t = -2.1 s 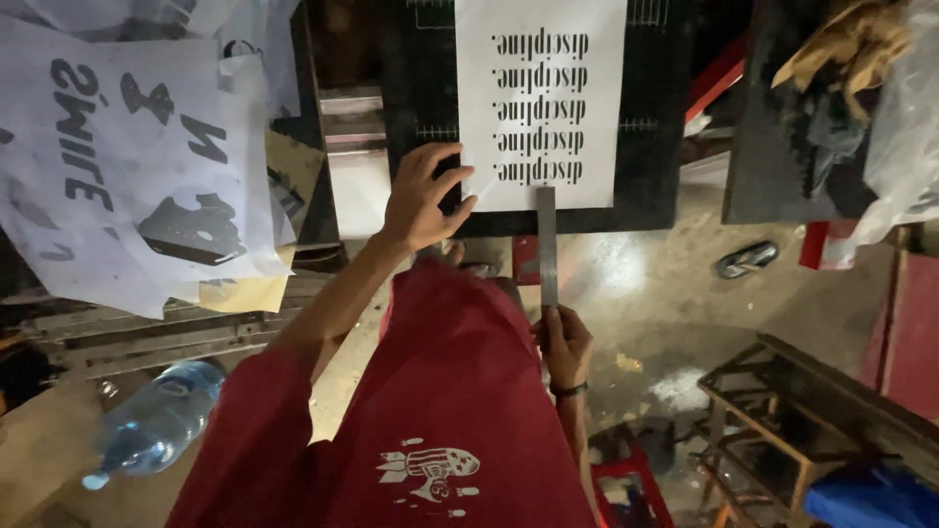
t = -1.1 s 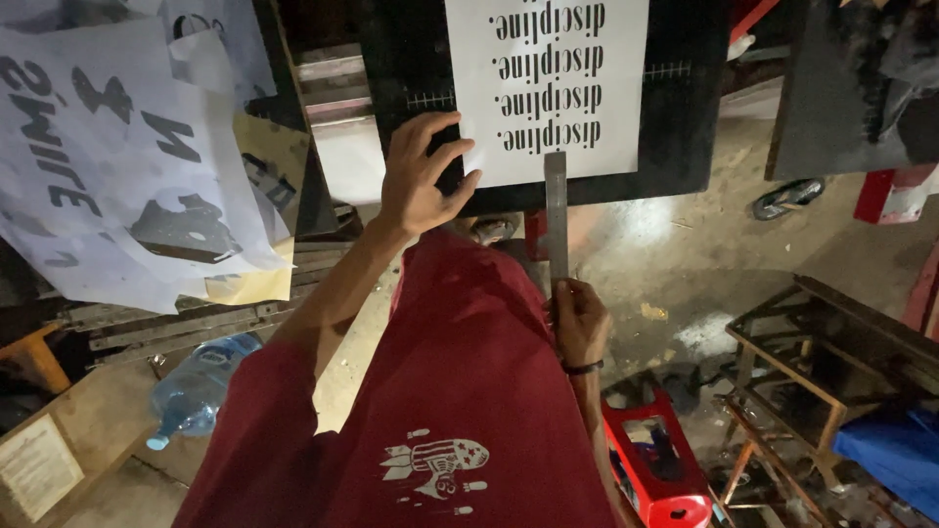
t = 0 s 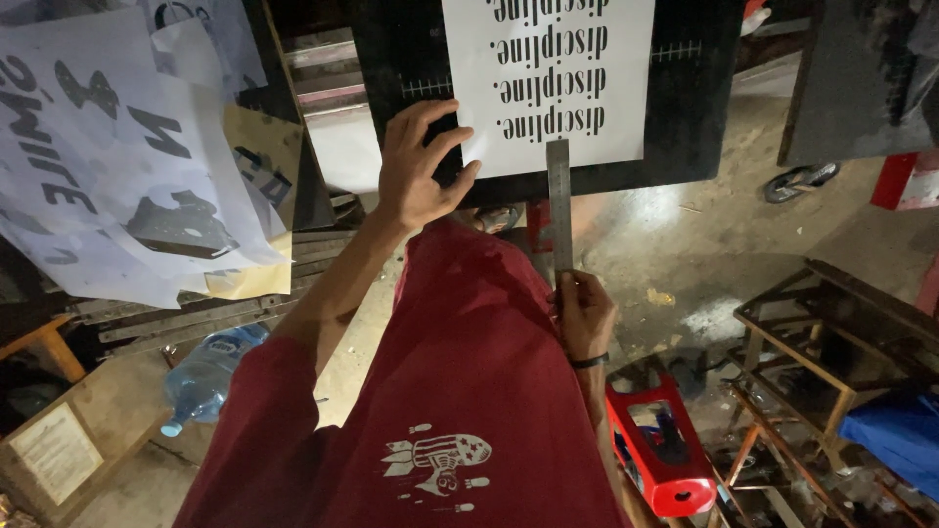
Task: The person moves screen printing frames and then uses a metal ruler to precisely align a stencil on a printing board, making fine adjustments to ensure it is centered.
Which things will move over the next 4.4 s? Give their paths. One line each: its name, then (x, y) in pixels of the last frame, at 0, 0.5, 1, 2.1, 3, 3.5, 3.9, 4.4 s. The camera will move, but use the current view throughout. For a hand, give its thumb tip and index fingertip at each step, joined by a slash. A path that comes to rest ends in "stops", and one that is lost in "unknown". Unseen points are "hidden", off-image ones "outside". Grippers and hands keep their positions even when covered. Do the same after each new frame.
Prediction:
metal ruler: (562, 227) (561, 227) (559, 226) (621, 224) (594, 225) stops
right hand: (569, 276)/(562, 274) (569, 275)/(563, 274) (568, 275)/(563, 274) (627, 276)/(617, 273) (602, 272)/(597, 272) stops

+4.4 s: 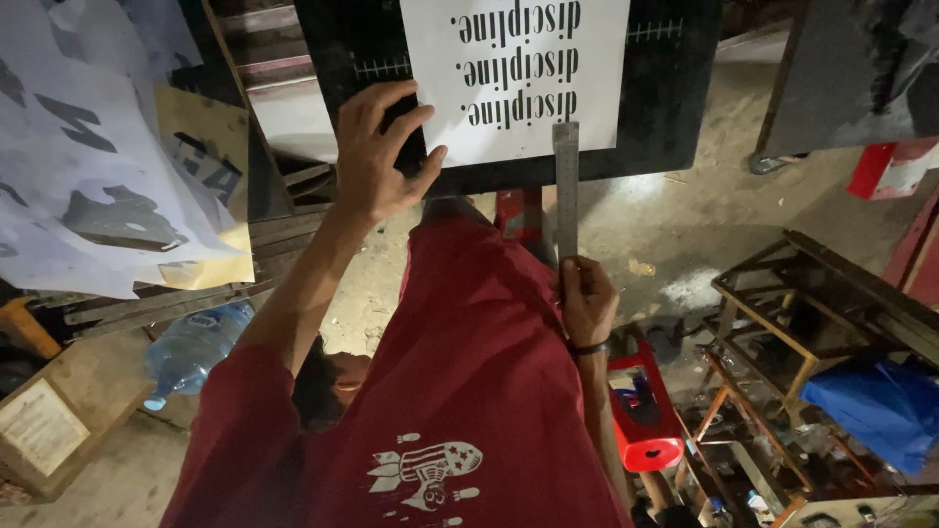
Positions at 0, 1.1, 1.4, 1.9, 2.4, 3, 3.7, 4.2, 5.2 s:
metal ruler: (566, 213) (561, 225) (510, 231) (498, 224) (504, 224) (506, 221) (506, 221) (507, 220) (537, 241)
left hand: (445, 144)/(430, 111) (440, 151)/(425, 114) (439, 153)/(426, 117) (435, 153)/(426, 123) (436, 153)/(425, 126) (439, 152)/(428, 126) (437, 153)/(428, 126) (438, 154)/(428, 127) (431, 159)/(425, 132)
right hand: (570, 264)/(565, 263) (566, 274)/(563, 273) (526, 279)/(525, 278) (505, 278)/(504, 279) (512, 275)/(509, 277) (514, 275)/(512, 276) (514, 274)/(512, 275) (515, 274)/(512, 275) (537, 285)/(533, 282)

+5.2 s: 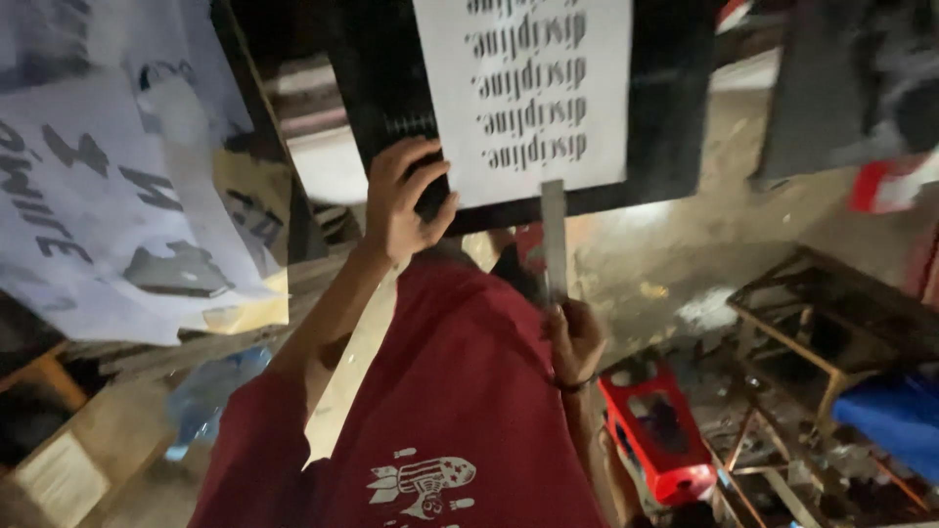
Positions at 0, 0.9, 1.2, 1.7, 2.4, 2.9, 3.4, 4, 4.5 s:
metal ruler: (556, 264) outside (667, 30) outside outside outside outside stops
left hand: (457, 194)/(450, 171) (393, 166)/(367, 153) (431, 202)/(407, 197) (594, 215)/(588, 203) (592, 282)/(597, 265) (547, 244)/(540, 218) (558, 124)/(472, 99) (560, 117)/(457, 86) (563, 116)/(459, 86)
right hand: (558, 306)/(554, 305) (652, 62)/(670, 39) (668, 108)/(670, 91) outside (666, 41)/outside outside (514, 13)/outside (442, 59)/outside (408, 35)/outside

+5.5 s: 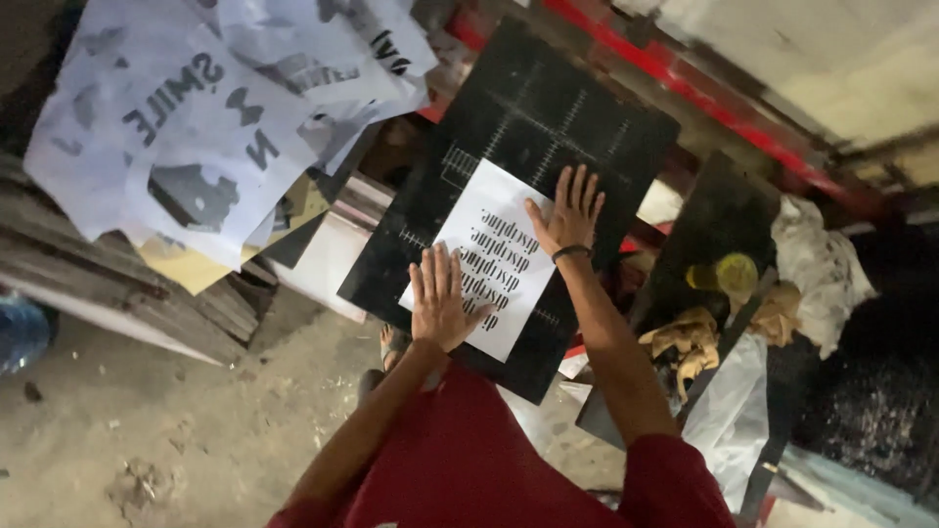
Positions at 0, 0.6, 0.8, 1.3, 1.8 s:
left hand: (497, 305)/(455, 249) (493, 305)/(459, 249) (497, 290)/(452, 235) (473, 267)/(427, 218) (472, 273)/(427, 224)
right hand: (526, 197)/(566, 160) (499, 238)/(540, 192) (496, 241)/(540, 190) (487, 259)/(526, 207) (450, 315)/(485, 267)

